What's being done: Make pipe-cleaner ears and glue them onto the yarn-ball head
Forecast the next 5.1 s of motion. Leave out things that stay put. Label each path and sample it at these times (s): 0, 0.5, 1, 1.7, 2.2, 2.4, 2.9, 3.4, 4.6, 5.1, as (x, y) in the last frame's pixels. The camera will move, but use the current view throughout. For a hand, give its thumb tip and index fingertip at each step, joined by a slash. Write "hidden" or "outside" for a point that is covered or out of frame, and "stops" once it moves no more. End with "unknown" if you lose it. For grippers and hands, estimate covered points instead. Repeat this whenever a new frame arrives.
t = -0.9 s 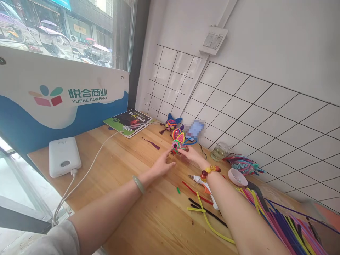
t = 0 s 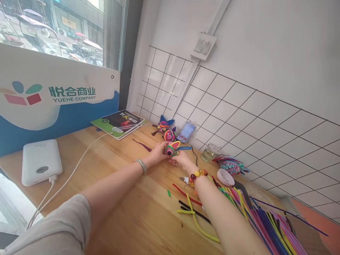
multicolored yarn-ball head with pipe-cleaner ears: (171, 149) (155, 139) (150, 140) (177, 171) (173, 172) (162, 159) (165, 164) (167, 166) (166, 168) (167, 168)
white hot glue gun: (190, 182) (190, 182) (190, 182) (190, 182) (190, 182) (190, 182) (190, 182) (199, 189) (195, 189) (192, 190)
left hand: (169, 157)/(170, 143) (161, 146)/(154, 135) (154, 144)/(151, 139) (181, 185)/(176, 162) (177, 186)/(171, 162) (167, 166)/(161, 153) (169, 171)/(165, 159) (170, 172)/(166, 159) (173, 178)/(166, 158) (174, 179)/(167, 159)

